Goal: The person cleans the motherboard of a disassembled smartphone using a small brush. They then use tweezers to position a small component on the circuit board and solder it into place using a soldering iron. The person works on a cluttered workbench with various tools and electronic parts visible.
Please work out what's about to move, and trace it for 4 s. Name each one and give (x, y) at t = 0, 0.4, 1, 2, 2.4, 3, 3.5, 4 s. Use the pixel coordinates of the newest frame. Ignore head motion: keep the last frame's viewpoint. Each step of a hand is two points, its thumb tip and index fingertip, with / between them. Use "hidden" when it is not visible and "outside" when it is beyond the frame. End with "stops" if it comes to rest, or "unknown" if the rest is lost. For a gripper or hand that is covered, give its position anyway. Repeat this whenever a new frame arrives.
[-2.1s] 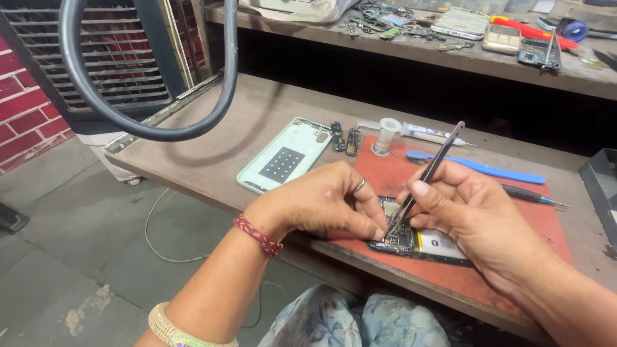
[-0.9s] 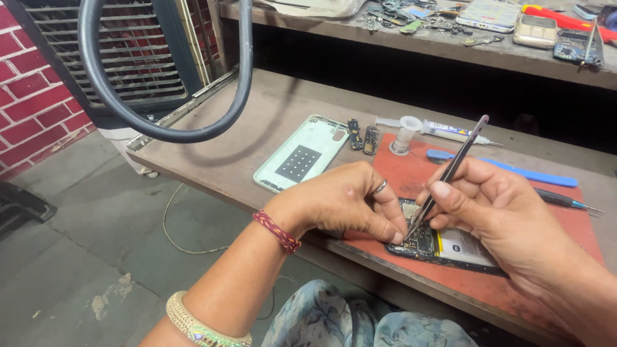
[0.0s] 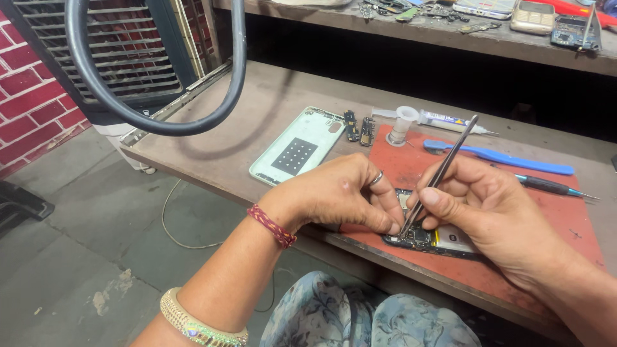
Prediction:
left hand: (388, 231)/(396, 224) (390, 232)/(396, 225) (391, 236)/(394, 228) (390, 245)/(393, 230) stops

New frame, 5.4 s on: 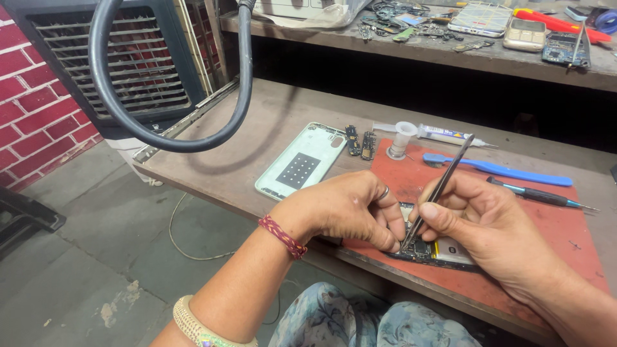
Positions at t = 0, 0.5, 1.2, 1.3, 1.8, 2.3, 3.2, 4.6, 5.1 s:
metal tweezers: (438, 192) (443, 188) (451, 181) (449, 185) (447, 186) (446, 188) (457, 188) (450, 195) (447, 197)
left hand: (390, 252)/(393, 238) (389, 244)/(392, 235) (380, 226)/(383, 218) (381, 234)/(389, 224) (383, 239)/(390, 228) (384, 242)/(391, 231) (385, 243)/(392, 235) (385, 247)/(390, 237) (385, 249)/(391, 238)
right hand: (425, 209)/(419, 207) (434, 202)/(427, 198) (436, 201)/(428, 196) (442, 206)/(430, 202) (434, 205)/(423, 203) (433, 206)/(424, 202) (441, 201)/(431, 196) (436, 212)/(429, 209) (431, 215)/(424, 212)

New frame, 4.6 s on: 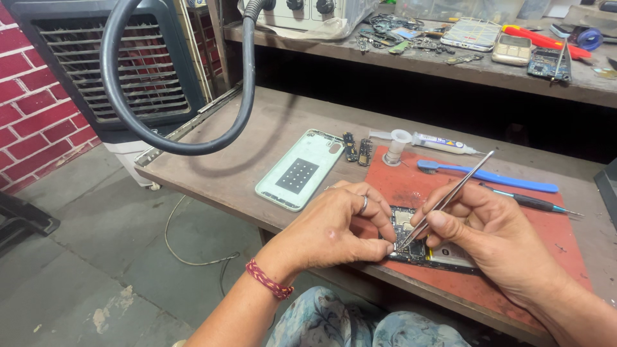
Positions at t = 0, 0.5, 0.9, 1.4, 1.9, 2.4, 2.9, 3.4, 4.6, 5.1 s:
metal tweezers: (446, 200) (444, 201) (450, 192) (452, 159) (427, 197) stops
blue-grey soldering iron: hidden hidden hidden hidden hidden outside outside outside (589, 169) (499, 179)
left hand: (385, 250)/(389, 240) (384, 251)/(390, 241) (386, 249)/(389, 239) (389, 228)/(388, 225) (402, 217)/(396, 212) (495, 211)/(485, 201) (552, 227)/(545, 216) (564, 229)/(554, 214) (390, 215)/(392, 206) (381, 240)/(390, 217)
right hand: (433, 217)/(427, 214) (429, 219)/(422, 217) (444, 204)/(433, 202) (458, 173)/(450, 172) (456, 207)/(452, 192) (609, 185)/(608, 205) outside outside (588, 157)/(545, 185) (495, 170)/(468, 184)

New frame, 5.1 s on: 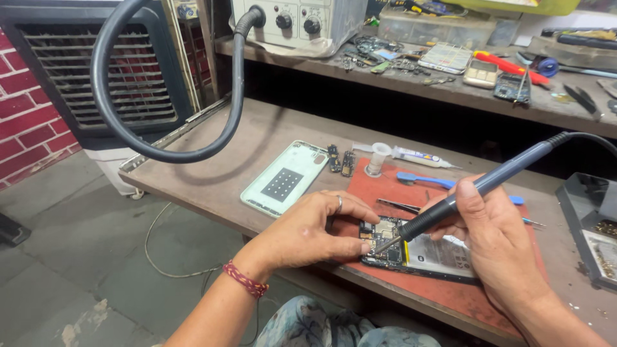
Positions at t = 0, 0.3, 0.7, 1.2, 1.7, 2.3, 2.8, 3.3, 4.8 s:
blue-grey soldering iron: (472, 192) (464, 195) (463, 196) (462, 198) (464, 197) (464, 197) (474, 178) (467, 181) (464, 187)
left hand: (365, 249)/(373, 227) (364, 251)/(373, 226) (365, 251)/(374, 226) (369, 253)/(376, 237) (366, 254)/(368, 245) (366, 252)/(369, 243) (357, 226)/(367, 225) (363, 233)/(366, 223) (364, 239)/(367, 220)
right hand: (469, 184)/(445, 197) (465, 185)/(442, 199) (463, 185)/(441, 201) (466, 186)/(443, 198) (468, 186)/(446, 195) (465, 184)/(443, 197) (471, 167)/(449, 186) (464, 171)/(447, 188) (465, 175)/(449, 189)

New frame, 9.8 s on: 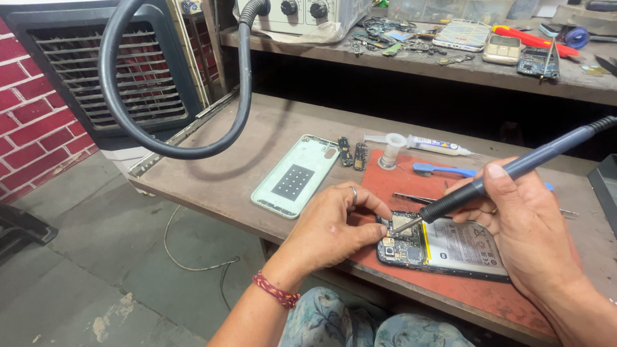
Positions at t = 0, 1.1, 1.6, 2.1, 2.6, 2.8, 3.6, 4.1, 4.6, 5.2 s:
blue-grey soldering iron: (496, 178) (496, 180) (486, 184) (482, 187) (482, 187) (483, 189) (486, 189) (489, 190) (501, 192) (510, 198)
left hand: (383, 233)/(383, 220) (382, 232)/(385, 221) (388, 250)/(390, 219) (389, 251)/(389, 221) (389, 253)/(389, 222) (389, 254)/(389, 223) (389, 256)/(389, 225) (388, 256)/(388, 227) (392, 248)/(392, 220) (394, 272)/(400, 223)
right hand: (497, 166)/(474, 184) (499, 164)/(477, 181) (491, 172)/(468, 190) (484, 173)/(464, 194) (485, 173)/(465, 194) (485, 173)/(467, 191) (489, 175)/(470, 190) (495, 175)/(472, 188) (505, 178)/(485, 190) (512, 183)/(488, 198)

